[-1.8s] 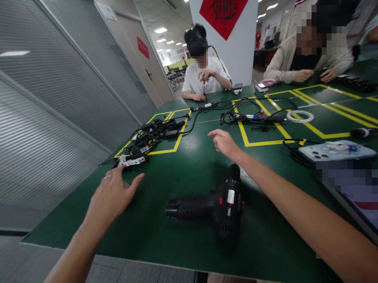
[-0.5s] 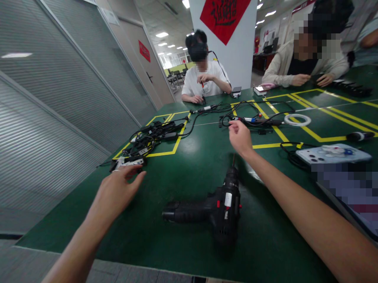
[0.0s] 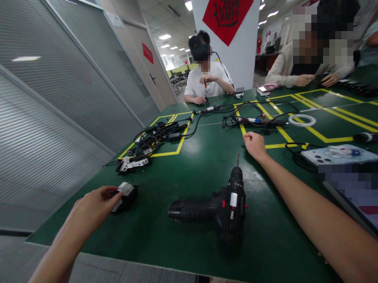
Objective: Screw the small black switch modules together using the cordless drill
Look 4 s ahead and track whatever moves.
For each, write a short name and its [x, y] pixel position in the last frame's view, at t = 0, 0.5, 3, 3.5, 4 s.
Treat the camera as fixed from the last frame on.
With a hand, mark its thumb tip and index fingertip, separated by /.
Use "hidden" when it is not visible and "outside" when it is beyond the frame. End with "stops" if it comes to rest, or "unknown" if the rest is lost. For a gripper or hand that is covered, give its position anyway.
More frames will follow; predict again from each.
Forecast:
small black switch module with white labels: [125, 197] [124, 197] [134, 198] hidden hidden
left hand: [124, 191]/[118, 191] [122, 192]/[118, 191] [138, 197]/[130, 192] unknown

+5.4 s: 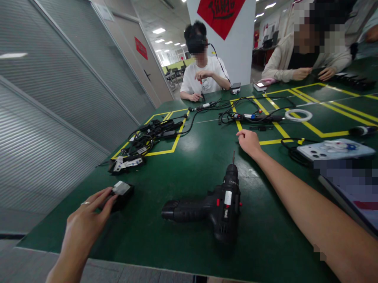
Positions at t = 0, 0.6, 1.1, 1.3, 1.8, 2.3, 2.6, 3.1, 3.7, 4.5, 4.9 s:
black cordless drill: [216, 207] [216, 207] [216, 207] [216, 207] [216, 207] [216, 207] [216, 207] [217, 205] [248, 144] [266, 164] [261, 169]
small black switch module with white labels: [119, 196] [122, 198] [125, 201] [127, 199] [181, 159] [209, 144] stops

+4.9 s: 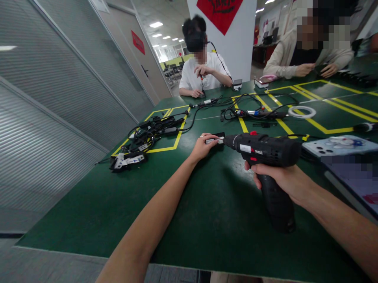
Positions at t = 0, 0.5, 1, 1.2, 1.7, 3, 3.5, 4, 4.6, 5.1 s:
black cordless drill: [269, 165] [267, 168] [256, 168] [251, 165] [251, 163] [251, 160] stops
left hand: [218, 141]/[219, 139] [218, 141]/[219, 139] [220, 140]/[221, 137] [221, 139]/[222, 135] [220, 140]/[221, 134] [217, 138]/[219, 133] [216, 137]/[219, 133] [216, 137]/[219, 133] [217, 138]/[219, 133] [217, 138]/[217, 128]
right hand: [251, 168]/[248, 167] [247, 169]/[245, 172] [239, 170]/[242, 173] [235, 169]/[234, 157] [235, 170]/[235, 169] [237, 166]/[236, 168] [237, 166]/[237, 168] [238, 166]/[239, 168] stops

